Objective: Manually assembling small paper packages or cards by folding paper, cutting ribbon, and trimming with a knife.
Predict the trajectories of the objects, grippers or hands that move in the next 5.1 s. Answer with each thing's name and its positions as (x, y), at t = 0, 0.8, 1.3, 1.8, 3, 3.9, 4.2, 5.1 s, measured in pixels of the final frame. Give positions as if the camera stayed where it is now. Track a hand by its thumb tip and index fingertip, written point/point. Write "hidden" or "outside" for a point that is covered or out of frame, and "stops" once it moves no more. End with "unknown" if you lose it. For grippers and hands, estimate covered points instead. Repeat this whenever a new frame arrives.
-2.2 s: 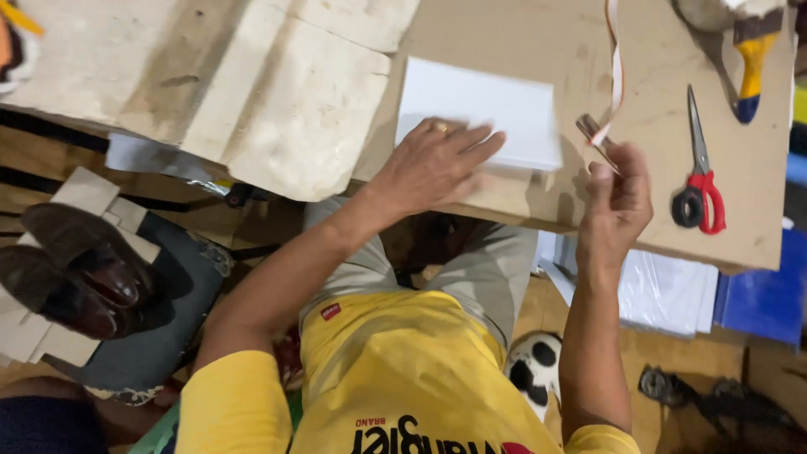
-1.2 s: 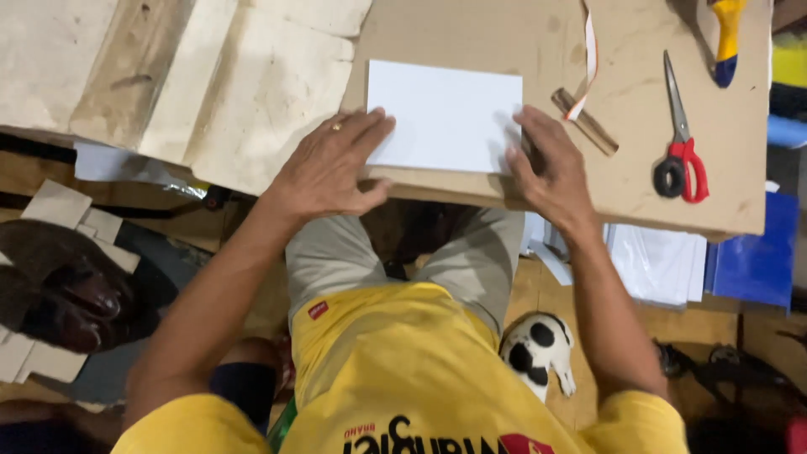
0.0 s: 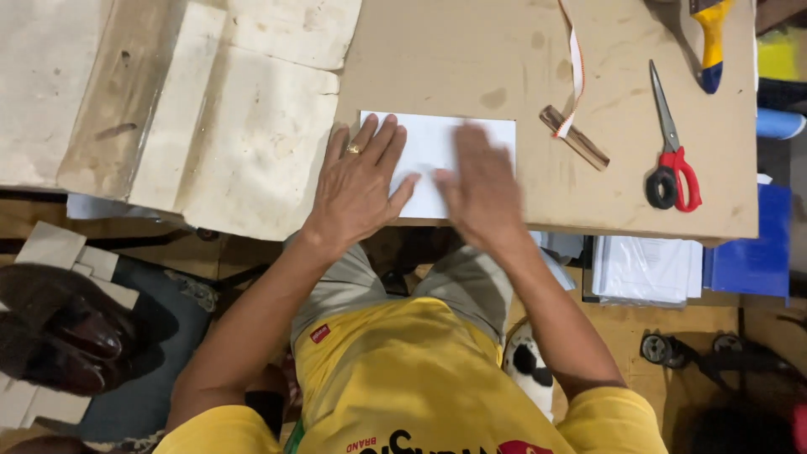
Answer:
plain white paper block: (435, 165) outside outside outside hidden hidden hidden hidden
long white ribbon with orange edge: (576, 63) (576, 63) (576, 63) outside (429, 331) (530, 304) (519, 311) (502, 303)
left hand: (417, 184)/(403, 133) outside unknown
right hand: (434, 174)/(452, 134) (497, 198)/(514, 171) (533, 167)/(537, 152) (604, 43)/(590, 31) (454, 370)/(448, 358) (529, 321)/(520, 306) (514, 308)/(511, 304) (688, 196)/(684, 193)

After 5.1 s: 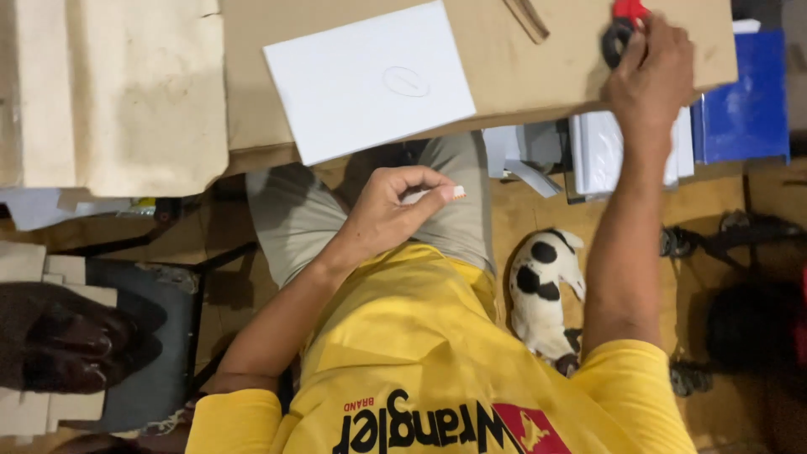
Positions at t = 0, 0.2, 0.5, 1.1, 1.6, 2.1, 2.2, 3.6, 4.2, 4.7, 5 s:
long white ribbon with orange edge: (422, 195) (407, 195) (412, 187) (431, 186) (429, 183) (433, 181) (431, 180) (436, 207) (474, 169) (497, 212) (474, 213)
red and black scissors: (627, 13) (623, 50) (561, 207) (481, 248) (481, 244) (482, 248) (481, 246) (601, 37) (587, 16) stops
left hand: (456, 193)/(460, 198) (444, 191)/(447, 195) (451, 179)/(455, 182) (462, 182)/(466, 179) (459, 178)/(465, 175) (463, 176)/(468, 173) (461, 176)/(467, 173) (452, 209)/(455, 208) (458, 170)/(448, 133) (388, 120)/(398, 112) (405, 135)/(418, 120)
right hand: (638, 46)/(634, 45) (616, 81)/(625, 88) (538, 223)/(547, 222) (480, 296)/(471, 277) (473, 286)/(476, 275) (481, 287)/(477, 279) (481, 290)/(475, 279) (607, 68)/(623, 74) (480, 181)/(469, 181) (507, 200)/(489, 197) (500, 202)/(491, 192)

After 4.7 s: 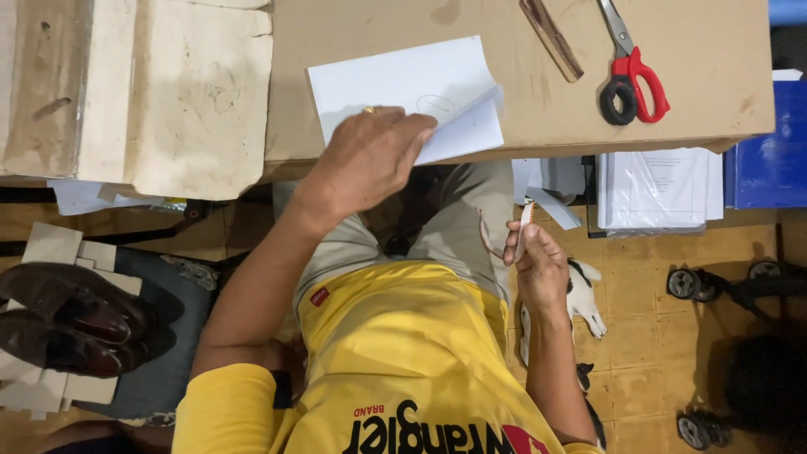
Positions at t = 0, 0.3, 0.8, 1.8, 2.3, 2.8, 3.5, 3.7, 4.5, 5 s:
white paper block with circled mark: (406, 108) (409, 113) (392, 54) (394, 113) stops
long white ribbon with orange edge: (520, 240) (496, 238) (489, 241) (475, 185) (486, 140) (483, 155) (475, 179) (473, 182) (481, 154) (476, 178)
left hand: (422, 144)/(432, 136) (436, 159)/(451, 145) (386, 62)/outside (467, 138)/(487, 120) (466, 143)/(489, 137) (469, 149)/(494, 142) (469, 152)/(491, 145) (468, 152)/(494, 144) (462, 156)/(487, 148) (476, 181)/(490, 166)
right hand: (530, 227)/(513, 223) (523, 229)/(515, 218) (506, 238)/(504, 233) (499, 165)/(495, 163) (488, 148)/(483, 147) (488, 152)/(487, 141) (487, 153)/(484, 145) (487, 154)/(483, 145) (488, 156)/(482, 150) (483, 179)/(482, 177)

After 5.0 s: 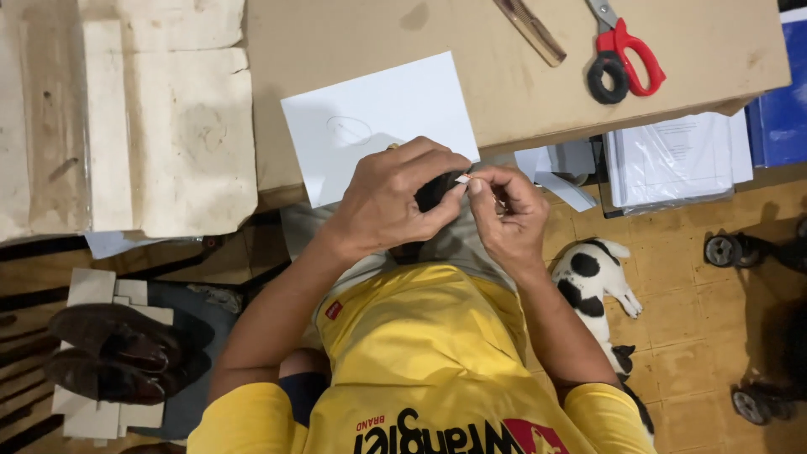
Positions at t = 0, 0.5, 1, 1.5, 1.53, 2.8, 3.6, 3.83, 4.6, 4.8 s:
long white ribbon with orange edge: (463, 180) (457, 191) (458, 192) (475, 183) (493, 161) (392, 65) stops
red and black scissors: (610, 28) (610, 28) (610, 28) (610, 28) (610, 28) (452, 249) (426, 210) (429, 211) (424, 217) (419, 220)
left hand: (460, 185)/(472, 168) (452, 193)/(447, 192) (452, 196)/(440, 200) (412, 171)/(414, 171) (402, 160)/(405, 160) (351, 142)/(359, 147) (356, 155)/(366, 157) (353, 156)/(363, 154) (351, 160)/(363, 160) (353, 160)/(367, 162)
right hand: (473, 179)/(471, 177) (462, 190)/(460, 189) (465, 192)/(460, 190) (562, 200)/(551, 165) (595, 184)/(596, 142) (464, 304)/(449, 291) (423, 261)/(427, 252) (425, 260)/(431, 253) (419, 263)/(428, 261) (414, 266)/(421, 264)

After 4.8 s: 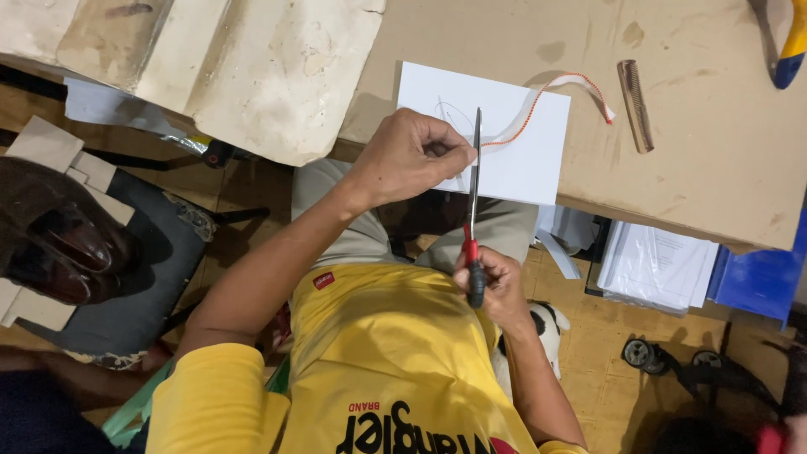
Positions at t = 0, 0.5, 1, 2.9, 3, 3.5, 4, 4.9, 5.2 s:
red and black scissors: (470, 233) (471, 232) (468, 230) (689, 115) stops
tiny white and orange ribbon piece: hidden hidden hidden (561, 220) (567, 231) (590, 237) (598, 215) (583, 177) (579, 181)
left hand: (463, 155)/(470, 162) (464, 159)/(472, 164) (462, 158)/(468, 164) (552, 229)/(568, 214) (558, 240)/(571, 227) (529, 201)/(563, 184) (548, 178)/(581, 167) (550, 177)/(580, 183) (550, 179)/(580, 185)
right hand: (450, 274)/(453, 274) (458, 276)/(451, 269) (451, 270)/(454, 271) (568, 228)/(566, 208) (561, 236)/(555, 223) (594, 242)/(589, 239) (609, 221)/(595, 222) (607, 186)/(599, 172) (585, 184)/(591, 173)

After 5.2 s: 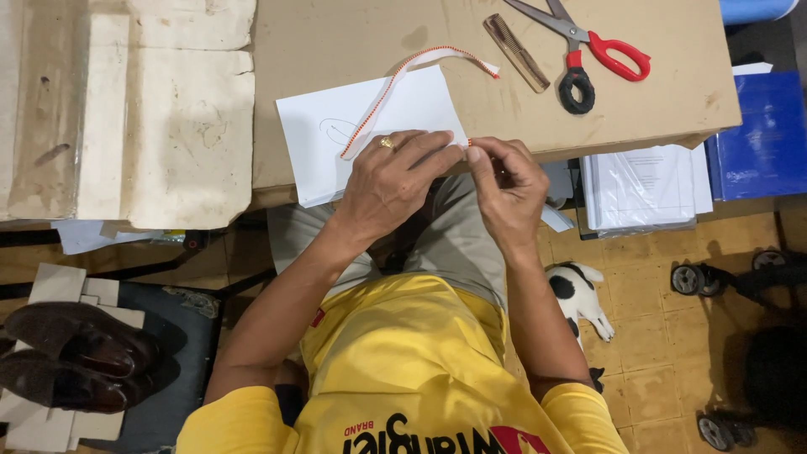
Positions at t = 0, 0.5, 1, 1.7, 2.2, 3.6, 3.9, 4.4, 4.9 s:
red and black scissors: (576, 39) (576, 39) (576, 39) (576, 39) (576, 39) (576, 39) (576, 39) (576, 39) (595, 57)
tiny white and orange ribbon piece: (465, 148) (461, 150) (463, 151) (467, 156) (467, 155) (458, 155) (460, 156) (454, 195) (432, 191)
left hand: (440, 156)/(465, 151) (438, 157)/(454, 155) (442, 161)/(462, 153) (441, 161)/(461, 158) (438, 162)/(463, 159) (458, 155)/(444, 171) (459, 154)/(448, 163) (451, 197)/(456, 193) (423, 193)/(432, 195)
right hand: (473, 147)/(474, 136) (473, 150)/(469, 141) (503, 148)/(493, 137) (470, 158)/(470, 147) (473, 161)/(471, 149) (461, 161)/(460, 156) (469, 160)/(466, 154) (463, 204)/(454, 199) (591, 95)/(599, 89)

